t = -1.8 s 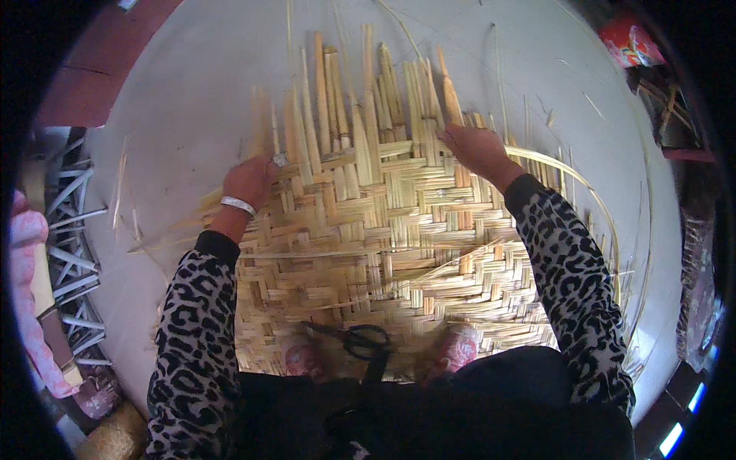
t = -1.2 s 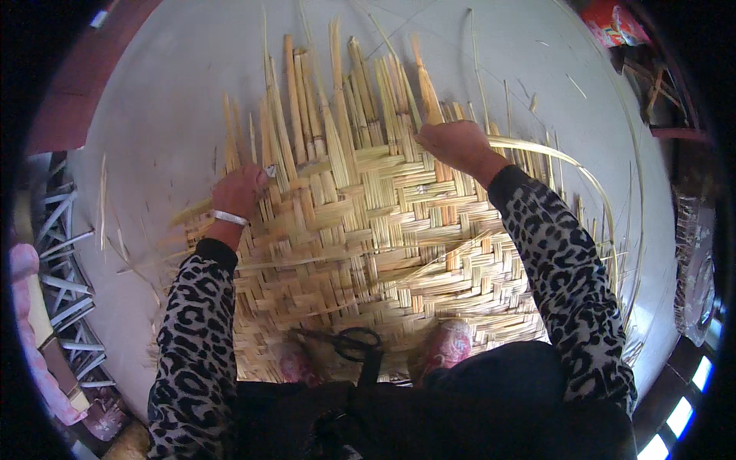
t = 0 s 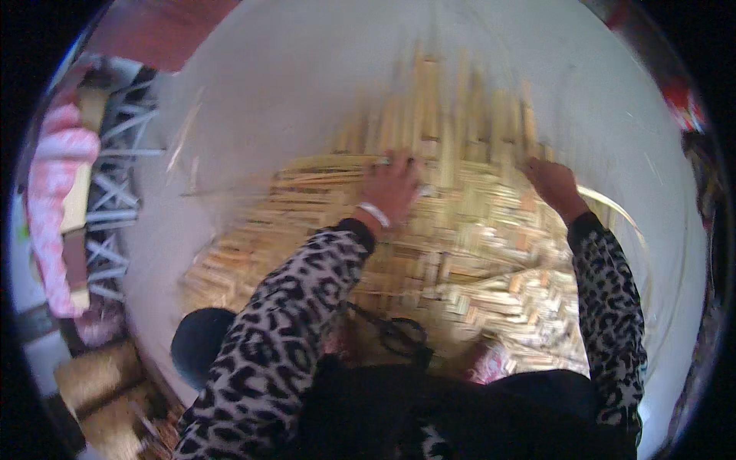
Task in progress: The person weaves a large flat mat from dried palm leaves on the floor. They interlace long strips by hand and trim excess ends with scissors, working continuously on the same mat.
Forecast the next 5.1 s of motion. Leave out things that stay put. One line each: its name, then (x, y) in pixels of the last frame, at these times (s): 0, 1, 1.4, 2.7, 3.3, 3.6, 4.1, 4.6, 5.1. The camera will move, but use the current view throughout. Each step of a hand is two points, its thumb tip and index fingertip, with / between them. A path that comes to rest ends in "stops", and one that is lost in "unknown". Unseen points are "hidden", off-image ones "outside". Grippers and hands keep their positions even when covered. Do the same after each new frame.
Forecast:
black-handled scissors: (389, 329) (389, 329) (404, 333) (536, 289) (576, 244) (572, 229) (531, 246) (519, 260) (519, 260)
long yellow palm strip: (603, 199) (603, 199) (603, 199) (603, 199) (630, 226) (627, 241) (640, 237) stops
left hand: (415, 193)/(415, 163) (398, 290)/(402, 282) (394, 328)/(403, 316) (501, 250)/(522, 231) (556, 180)/(545, 171) (560, 182)/(547, 180) (533, 175)/(524, 167) (526, 150)/(509, 144) (518, 147)/(507, 146)
right hand: (525, 168)/(531, 168) (477, 279)/(477, 271) (429, 352)/(425, 346) (533, 304)/(523, 290) (586, 234)/(564, 245) (576, 217)/(564, 232) (535, 262)/(542, 252) (543, 150)/(551, 145) (536, 150)/(537, 149)

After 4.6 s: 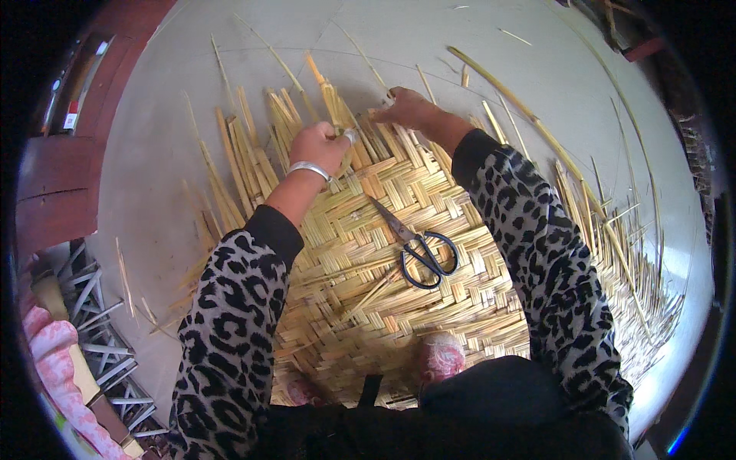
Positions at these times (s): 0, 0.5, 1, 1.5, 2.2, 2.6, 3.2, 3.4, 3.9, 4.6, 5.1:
black-handled scissors: (412, 244) (412, 244) (412, 244) (412, 244) (412, 244) (412, 244) (412, 244) (412, 244) (410, 235) (417, 234) (431, 229)
tapered cream palm strip: (209, 163) (209, 163) (209, 163) (209, 163) (209, 163) (209, 163) (209, 163) (209, 163) (249, 134) (234, 129) (238, 137)
left hand: (350, 137)/(336, 142) (349, 137)/(341, 142) (344, 155)/(336, 138) (363, 196)/(352, 169) (329, 230)/(310, 201) (312, 220)/(301, 200) (300, 162)/(281, 158) (288, 171)/(277, 165) (269, 174)/(267, 174) (259, 161)/(250, 161) (222, 113)/(213, 109)
right hand: (375, 119)/(388, 105) (363, 128)/(370, 122) (371, 130)/(381, 120) (384, 136)/(390, 122) (380, 193)/(372, 168) (379, 196)/(372, 169) (380, 198)/(374, 169) (377, 197)/(373, 168) (414, 255)/(410, 235) (430, 254)/(426, 229) (431, 244)/(435, 224)

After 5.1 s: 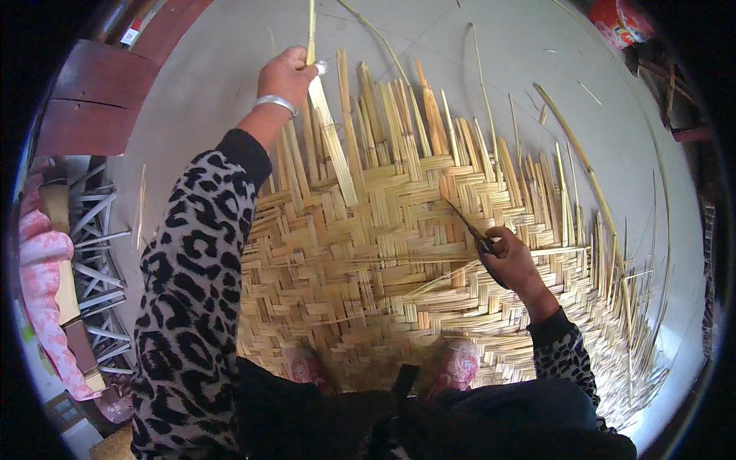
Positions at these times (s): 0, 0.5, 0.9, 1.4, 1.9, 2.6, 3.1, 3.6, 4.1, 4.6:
black-handled scissors: (481, 240) (489, 227) (492, 234) (488, 201) (478, 177) (460, 161) (469, 253) stops
pale green palm strip: (397, 63) (397, 63) (397, 63) (399, 65) (409, 54) (407, 54) (464, 78) (540, 159) (530, 177) (515, 164)
tapered cream palm strip: (319, 98) (324, 79) stops
left hand: (319, 68)/(309, 61) (386, 89)/(374, 81) (415, 117)/(402, 116) (408, 102)/(394, 102) (427, 111)/(417, 113) (429, 102)/(421, 104) (420, 166)/(422, 149) (445, 227)/(442, 219) (437, 230)/(442, 230) (447, 237)/(442, 217)
right hand: (481, 253)/(488, 237) (482, 234)/(483, 216) (488, 240)/(485, 224) (485, 214)/(491, 190) (478, 195)/(486, 167) (465, 172)/(469, 156) (465, 221)/(469, 201) (473, 201)/(465, 205) (478, 220)/(468, 217) (467, 215)/(460, 214)

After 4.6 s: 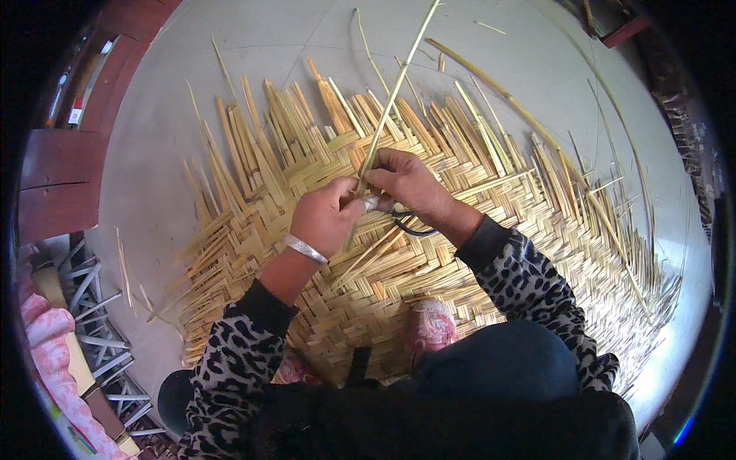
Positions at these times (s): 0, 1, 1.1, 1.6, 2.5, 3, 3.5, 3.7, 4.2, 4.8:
pale green palm strip: (388, 110) (372, 113) (372, 112) (338, 114) (284, 103) (276, 110) (274, 112) stops
tapered cream palm strip: (239, 113) (239, 113) (239, 113) (239, 113) (261, 141) (259, 140) (261, 141) (261, 141) (260, 142) (255, 141)
left hand: (360, 202)/(353, 186) (356, 228)/(356, 224) (357, 232)/(357, 230) (340, 213)/(338, 223) (276, 156)/(268, 168) (279, 161)/(274, 172) (283, 164)/(277, 173) (281, 167)/(276, 175) (288, 175)/(283, 177) (289, 183)/(287, 177)
right hand: (366, 174)/(362, 176) (371, 131)/(364, 143) (376, 119)/(366, 131) (334, 199)/(334, 198) (284, 133)/(285, 133) (288, 151)/(290, 148) (289, 147)/(292, 147) (285, 149)/(288, 149) stops

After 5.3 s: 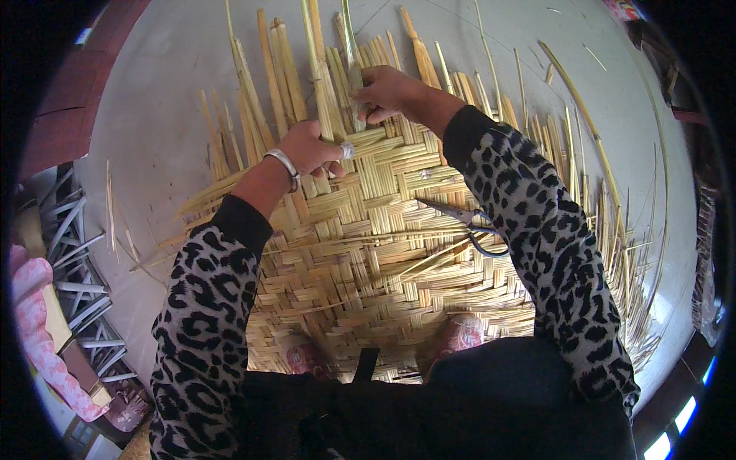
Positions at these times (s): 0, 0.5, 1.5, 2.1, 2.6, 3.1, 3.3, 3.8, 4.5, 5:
black-handled scissors: (469, 220) (469, 220) (469, 220) (469, 220) (469, 220) (469, 220) (469, 220) (459, 204) (461, 201) (441, 232)
pale green palm strip: (353, 60) (355, 62) (331, 66) (339, 62) (348, 52) (298, 287) (318, 320) (358, 341) (380, 349) (382, 354)
tapered cream palm strip: (319, 86) (316, 85) (315, 85) (312, 85) (313, 101) stops
left hand: (347, 149)/(338, 142) (347, 148)/(339, 142) (346, 148)/(339, 141) (344, 142)/(337, 140) (316, 126)/(317, 126) (347, 135)/(355, 154) (354, 162)/(352, 177) (363, 195)/(357, 201) (374, 201)/(364, 206) (371, 198)/(363, 202)
right hand: (352, 97)/(353, 97) (350, 93)/(350, 93) (348, 118)/(351, 116) (351, 121)/(353, 117) (358, 131)/(361, 122) (364, 140)/(359, 133) (372, 149)/(362, 139) (478, 233)/(477, 217) (490, 229)/(492, 216) (444, 254)/(463, 271)

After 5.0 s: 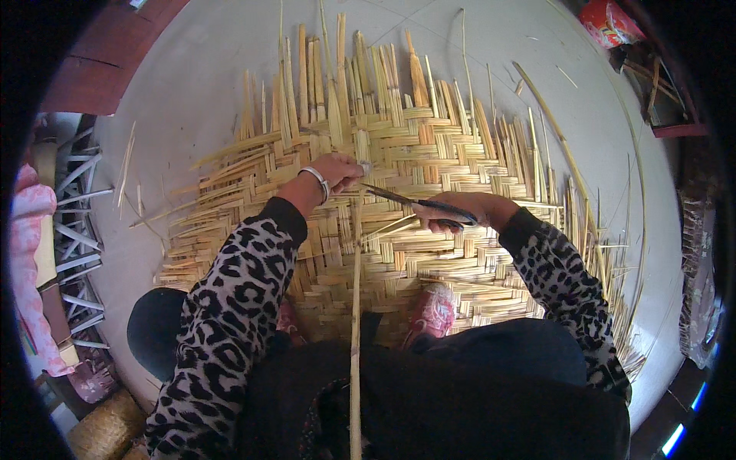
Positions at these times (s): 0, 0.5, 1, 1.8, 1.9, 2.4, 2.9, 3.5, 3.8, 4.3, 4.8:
black-handled scissors: (419, 205) (408, 191) (409, 225) stops
pale green palm strip: (355, 305) (348, 315) (411, 185) stops
left hand: (362, 170)/(356, 173) (362, 168)/(355, 174) (361, 172)/(353, 176) (361, 177)/(367, 181) (362, 177)/(368, 182) (345, 167)/(347, 170) (348, 169)/(355, 164) (352, 163)/(357, 161) (355, 159)/(352, 158) (354, 150)/(352, 151) (359, 158)/(355, 161)
right hand: (417, 206)/(434, 231) (397, 199)/(426, 212) (421, 227)/(427, 215) (362, 164)/(367, 163) (360, 163)/(367, 165) (356, 145)/(363, 146) (356, 152)/(364, 149) (358, 150)/(368, 152) (357, 148)/(368, 150) (356, 141)/(362, 140) (361, 146)/(367, 147)

